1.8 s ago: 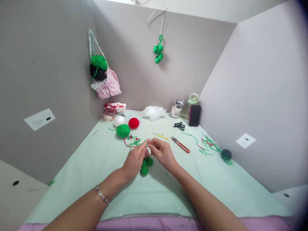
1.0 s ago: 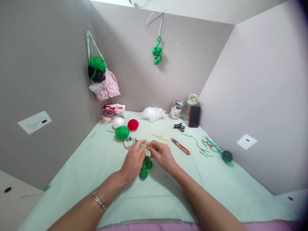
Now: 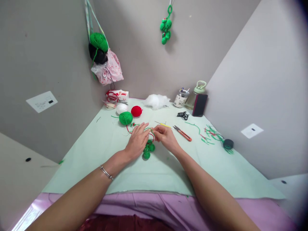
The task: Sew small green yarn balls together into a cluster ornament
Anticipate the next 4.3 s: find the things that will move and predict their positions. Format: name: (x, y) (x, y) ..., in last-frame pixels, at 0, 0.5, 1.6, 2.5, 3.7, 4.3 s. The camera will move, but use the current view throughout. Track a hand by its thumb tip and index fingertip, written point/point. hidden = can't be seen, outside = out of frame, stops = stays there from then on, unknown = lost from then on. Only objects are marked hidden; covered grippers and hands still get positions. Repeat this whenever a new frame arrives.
left hand: (146, 135)/(153, 131) (147, 133)/(151, 131) (146, 132)/(145, 133) (146, 132)/(145, 134) (147, 127)/(145, 132) (151, 131)/(152, 131)
right hand: (151, 133)/(151, 135) (152, 132)/(151, 134) (152, 132)/(150, 136) (152, 132)/(151, 134) (153, 130)/(154, 132) (161, 125)/(162, 126)

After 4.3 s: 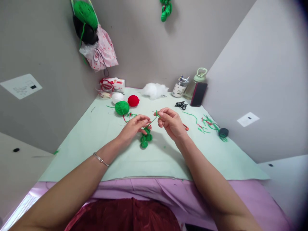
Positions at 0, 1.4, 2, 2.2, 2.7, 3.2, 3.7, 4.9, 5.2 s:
green crocheted ball cluster: (146, 137) (147, 129) (146, 122) (147, 121) (147, 121) (145, 122) (144, 125) (149, 129) (149, 129)
sewing needle: (157, 114) hidden hidden (161, 109) (161, 108) (159, 114) (156, 114) (154, 121) (154, 120)
left hand: (149, 120)/(150, 120) (146, 118)/(143, 123) (144, 115)/(142, 118) (145, 119)/(146, 119) (146, 120)/(145, 122) (145, 116)/(144, 118) (146, 118)/(147, 119) (148, 123)/(146, 125) (148, 121)/(147, 126)
right hand: (159, 113)/(160, 115) (151, 120)/(149, 120) (155, 119)/(155, 115) (157, 117)/(157, 112) (157, 117)/(156, 112) (161, 112)/(157, 109) (155, 118)/(155, 118) (154, 125)/(155, 127) (155, 124)/(155, 126)

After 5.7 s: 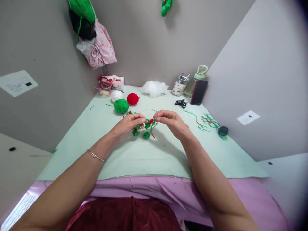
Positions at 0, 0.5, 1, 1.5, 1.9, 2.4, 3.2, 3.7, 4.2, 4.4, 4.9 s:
green crocheted ball cluster: (145, 128) (145, 128) (145, 130) (145, 130) (145, 129) (145, 130) (146, 130) (145, 129) (147, 131) (144, 131) (146, 134)
sewing needle: (154, 117) (161, 110) (151, 119) (150, 120) (149, 120) (149, 119) (148, 120) (149, 120) (150, 120) (150, 120) (149, 123)
left hand: (147, 120)/(146, 123) (147, 121)/(147, 124) (148, 122)/(149, 125) (147, 123)/(149, 124) (147, 119)/(148, 124) (147, 121)/(149, 124) (149, 122)/(145, 124) (148, 120)/(145, 123) (150, 125)/(148, 127) (149, 122)/(145, 124) (150, 125)/(148, 129)
right hand: (156, 119)/(156, 119) (166, 108)/(166, 108) (153, 118)/(153, 118) (152, 119)/(152, 121) (152, 119)/(152, 121) (152, 119)/(152, 121) (150, 120)/(149, 122) (151, 119)/(151, 123) (152, 117)/(148, 121) (148, 123)/(147, 121) (150, 123)/(148, 124)

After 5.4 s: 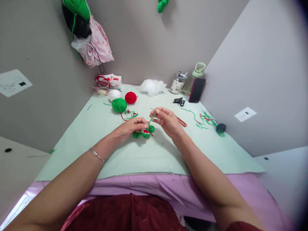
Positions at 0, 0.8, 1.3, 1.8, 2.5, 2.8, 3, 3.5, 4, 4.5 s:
green crocheted ball cluster: (145, 132) (146, 137) (145, 139) (145, 139) (143, 129) (145, 127) (145, 127) (145, 125) (144, 124) (143, 122)
left hand: (150, 126)/(146, 128) (152, 130)/(149, 134) (151, 131)/(146, 136) (150, 132)/(150, 137) (150, 126)/(149, 121) (145, 115)/(148, 118) (145, 114)/(148, 119) (144, 114)/(149, 117) (145, 115)/(147, 114) (143, 115)/(143, 112)
right hand: (155, 110)/(155, 113) (155, 111)/(156, 116) (154, 112)/(157, 117) (151, 114)/(153, 120) (159, 108)/(160, 108) (158, 108)/(158, 107) (158, 109)/(158, 105) (155, 111)/(155, 106) (155, 110)/(154, 107) (151, 114)/(151, 117)

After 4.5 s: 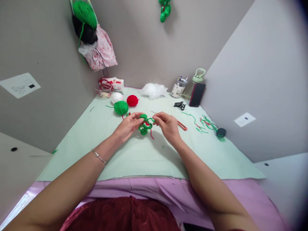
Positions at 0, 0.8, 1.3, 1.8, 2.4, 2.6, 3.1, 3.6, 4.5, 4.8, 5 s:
green crocheted ball cluster: (145, 125) (146, 127) (145, 126) (145, 126) (149, 133) (149, 132) (148, 135) (146, 135) (142, 128) stops
sewing needle: (152, 117) (150, 120) (149, 120) (149, 122) (151, 123) (155, 118) (161, 112) (160, 112) (155, 112) (149, 119) (148, 120)
left hand: (145, 118)/(144, 115) (147, 122)/(145, 118) (147, 122)/(144, 117) (148, 122)/(146, 118) (152, 129)/(151, 126) (152, 128)/(152, 125) (153, 128)/(153, 128) (154, 126)/(154, 128) (147, 120)/(148, 118) (146, 118)/(145, 118) (147, 118)/(145, 118)
right hand: (153, 118)/(152, 120) (150, 122)/(149, 124) (151, 122)/(148, 123) (149, 123)/(150, 123) (152, 123)/(152, 125) (157, 116)/(157, 117) (162, 111)/(163, 112) (162, 110)/(162, 114) (158, 113)/(156, 114) (152, 120)/(150, 121) (151, 122)/(149, 124)

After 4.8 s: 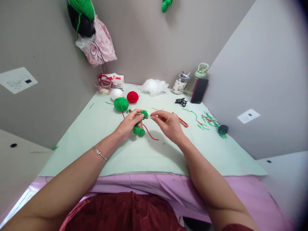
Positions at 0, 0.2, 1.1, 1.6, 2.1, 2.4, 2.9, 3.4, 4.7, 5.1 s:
sewing needle: (150, 116) (149, 117) (149, 117) (150, 117) (150, 116) (150, 116) (150, 118) (150, 117) (158, 110) (153, 112)
left hand: (147, 115)/(146, 114) (147, 114)/(145, 115) (146, 115)/(147, 111) (147, 118)/(147, 112) (148, 119)/(145, 114) (147, 118)/(145, 113) (149, 121)/(148, 115) (150, 124)/(149, 119) (149, 121)/(151, 116) (147, 119)/(148, 113)
right hand: (152, 117)/(150, 118) (151, 118)/(149, 120) (152, 119)/(149, 121) (152, 119)/(150, 121) (150, 118)/(151, 120) (150, 119)/(150, 119) (149, 120)/(152, 119) (149, 119)/(150, 120) (160, 108)/(161, 112) (155, 113)/(154, 114)

